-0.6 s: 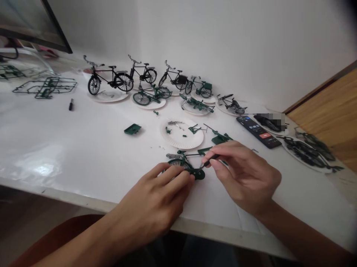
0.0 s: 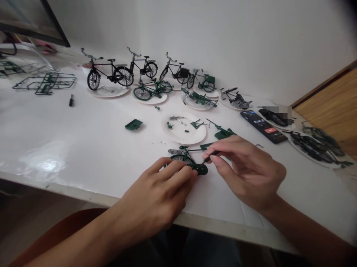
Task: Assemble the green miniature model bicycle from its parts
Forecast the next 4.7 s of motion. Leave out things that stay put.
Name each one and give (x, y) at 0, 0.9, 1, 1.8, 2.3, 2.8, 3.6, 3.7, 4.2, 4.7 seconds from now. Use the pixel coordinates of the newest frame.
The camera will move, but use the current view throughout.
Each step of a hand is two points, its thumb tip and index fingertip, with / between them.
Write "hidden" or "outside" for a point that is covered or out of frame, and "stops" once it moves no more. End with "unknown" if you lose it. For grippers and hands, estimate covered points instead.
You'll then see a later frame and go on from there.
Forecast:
left hand: (189, 191)/(188, 189) (188, 191)/(190, 187) (188, 192)/(191, 187) (188, 191)/(193, 182) (189, 191)/(192, 184) (188, 190)/(194, 180) (188, 191)/(195, 178) (187, 190)/(195, 178) (187, 191)/(193, 181) (186, 190)/(193, 180)
right hand: (214, 161)/(212, 148) (212, 160)/(212, 150) (210, 160)/(214, 151) (206, 160)/(208, 152) (205, 160)/(207, 158) (210, 155)/(197, 146) (204, 158)/(203, 147) (207, 157)/(202, 142) (204, 159)/(205, 161) (209, 154)/(200, 144)

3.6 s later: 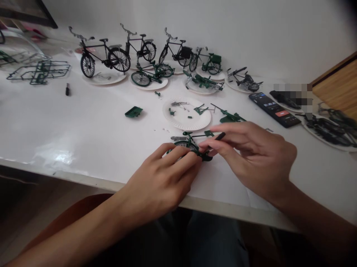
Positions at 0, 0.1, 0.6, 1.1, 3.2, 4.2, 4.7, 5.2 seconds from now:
green model bicycle frame with rear wheel: (193, 147) (193, 146) (191, 145) (192, 142) (188, 154) (188, 154) (187, 159) (189, 151)
small black screwdriver: (216, 141) (215, 138) (216, 142) (215, 138) hidden (220, 136) (215, 155) (221, 148)
right hand: (209, 143)/(209, 129) (213, 141)/(207, 124) (210, 143)/(211, 144) (216, 137)/(205, 126) unknown

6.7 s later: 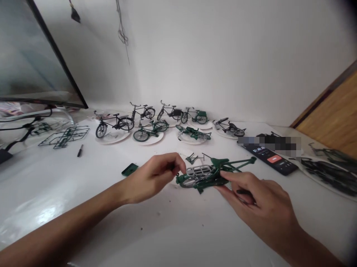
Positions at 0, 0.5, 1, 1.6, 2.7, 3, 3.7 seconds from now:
green model bicycle frame with rear wheel: (208, 174) (200, 181) (192, 198) (198, 210) (198, 216) (201, 205) (188, 224)
small black screwdriver: (243, 192) (234, 196) (222, 210) (221, 215) (224, 209) (225, 207) hidden
small green crank piece: hidden hidden (174, 161) (173, 163) (167, 159) hidden hidden
left hand: (174, 174)/(183, 175) (183, 177)/(186, 180) (178, 167)/(181, 161) (178, 169)/(178, 164) (170, 163)/(175, 161) (154, 153)/(157, 152) (162, 156)/(164, 157)
right hand: (222, 182)/(220, 177) (211, 194)/(218, 189) (203, 215)/(212, 210) (208, 228)/(215, 221) (210, 242)/(221, 232) (213, 226)/(218, 217) (205, 227)/(206, 227)

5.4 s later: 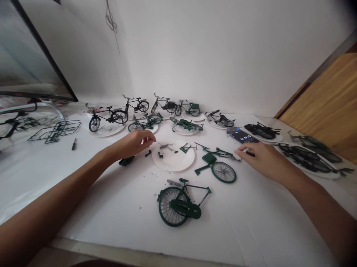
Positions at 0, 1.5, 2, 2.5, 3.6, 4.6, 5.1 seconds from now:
small black screwdriver: hidden (228, 159) (229, 158) (228, 159) (228, 160) (224, 154) (214, 180)
left hand: (154, 142)/(155, 143) (154, 144)/(155, 144) (154, 144)/(155, 144) (154, 145)/(155, 145) (157, 144)/(161, 143) (163, 156)/(168, 156) (189, 194)/(197, 200)

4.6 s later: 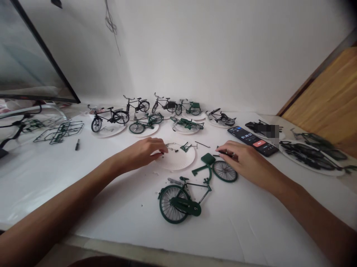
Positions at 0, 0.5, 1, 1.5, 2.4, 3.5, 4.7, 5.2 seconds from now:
green model bicycle frame with rear wheel: (181, 201) (181, 201) (185, 198) (185, 198) (179, 206) stops
small black screwdriver: (224, 152) (213, 177) (203, 195) (207, 192) (206, 156) (186, 153) (190, 153) (196, 153)
left hand: (164, 154)/(168, 154) (188, 191)/(196, 197) (188, 194)/(197, 198) (186, 195)/(196, 200) (183, 201)/(193, 201) (180, 199)/(189, 200) stops
right hand: (219, 154)/(216, 155) (206, 183)/(203, 181) (191, 204)/(196, 197) (192, 206)/(189, 181) (190, 159)/(208, 165) (180, 153)/(179, 159) (184, 151)/(184, 158) (186, 152)/(185, 156)

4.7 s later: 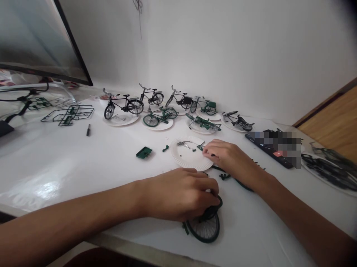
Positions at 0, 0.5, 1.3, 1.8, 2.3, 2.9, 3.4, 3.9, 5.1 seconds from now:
small black screwdriver: (213, 155) (220, 156) (217, 154) (222, 156) (231, 157) (254, 223) (258, 233) (258, 236) (267, 166)
left hand: (209, 206)/(215, 208) (207, 206)/(214, 208) (203, 201)/(217, 206) (205, 201)/(218, 205) (211, 200)/(217, 206) (206, 197)/(230, 183) (210, 199)/(233, 181) (211, 200)/(232, 180) (219, 204)/(234, 184)
right hand: (207, 153)/(205, 160) (209, 154)/(206, 158) (209, 154)/(207, 158) (214, 154)/(209, 159) (220, 158)/(227, 167) (234, 205)/(228, 212) (231, 208)/(227, 216) (233, 214)/(232, 225) (266, 167)/(257, 183)

